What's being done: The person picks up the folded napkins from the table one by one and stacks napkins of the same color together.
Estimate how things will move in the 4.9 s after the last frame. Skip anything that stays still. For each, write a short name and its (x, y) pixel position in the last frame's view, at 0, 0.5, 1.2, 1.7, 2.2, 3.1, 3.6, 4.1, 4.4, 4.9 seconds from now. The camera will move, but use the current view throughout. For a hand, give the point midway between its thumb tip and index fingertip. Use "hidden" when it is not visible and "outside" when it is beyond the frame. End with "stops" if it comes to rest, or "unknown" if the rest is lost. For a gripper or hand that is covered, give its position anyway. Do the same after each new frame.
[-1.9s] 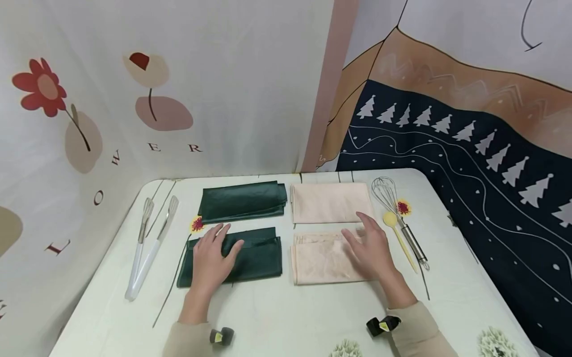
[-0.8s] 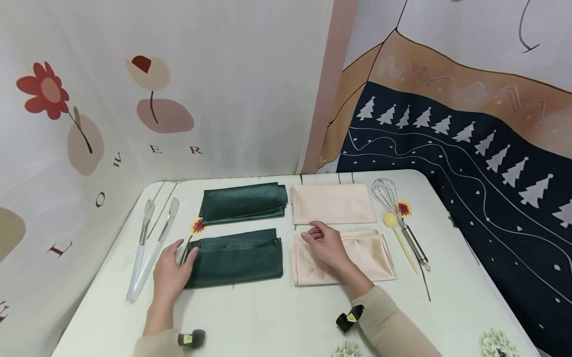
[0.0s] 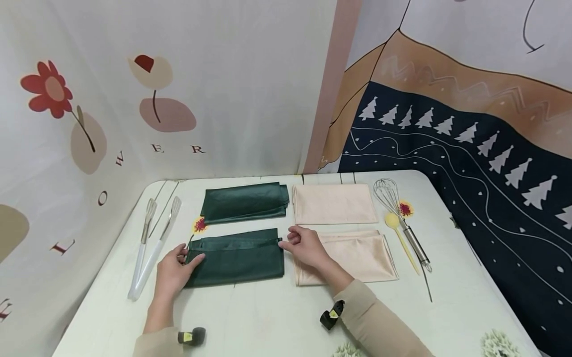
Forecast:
dark green folded napkin: (235, 258) (236, 257) (238, 256) (236, 256) (235, 257) (239, 247) (242, 224) (246, 208) (246, 204) (247, 200)
left hand: (183, 252) (188, 257) (192, 255) (182, 250) (184, 259) (189, 246) (192, 222) (199, 205) (200, 201) (201, 196)
right hand: (275, 237) (269, 246) (270, 253) (264, 249) (264, 252) (268, 240) (274, 219) (276, 206) (276, 198) (274, 193)

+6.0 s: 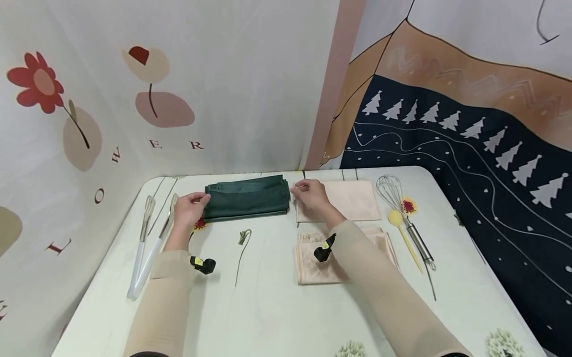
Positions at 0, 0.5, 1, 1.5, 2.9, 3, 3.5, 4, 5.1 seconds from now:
left hand: (198, 195) (215, 205) (242, 221) (255, 228) (295, 230) (293, 228) (293, 240) (297, 256) (296, 250)
right hand: (285, 188) (302, 191) (317, 205) (335, 216) (376, 229) (377, 226) (378, 241) (372, 255) (375, 250)

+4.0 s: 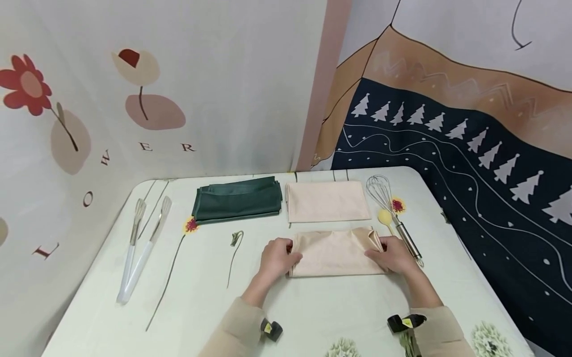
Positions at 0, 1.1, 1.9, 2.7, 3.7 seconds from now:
pale pink folded napkin: (336, 253) (336, 250) (335, 245) (329, 214) (328, 196)
left hand: (290, 256) (288, 250) (286, 244) (283, 215) (282, 195)
right hand: (362, 253) (366, 249) (367, 244) (361, 212) (358, 193)

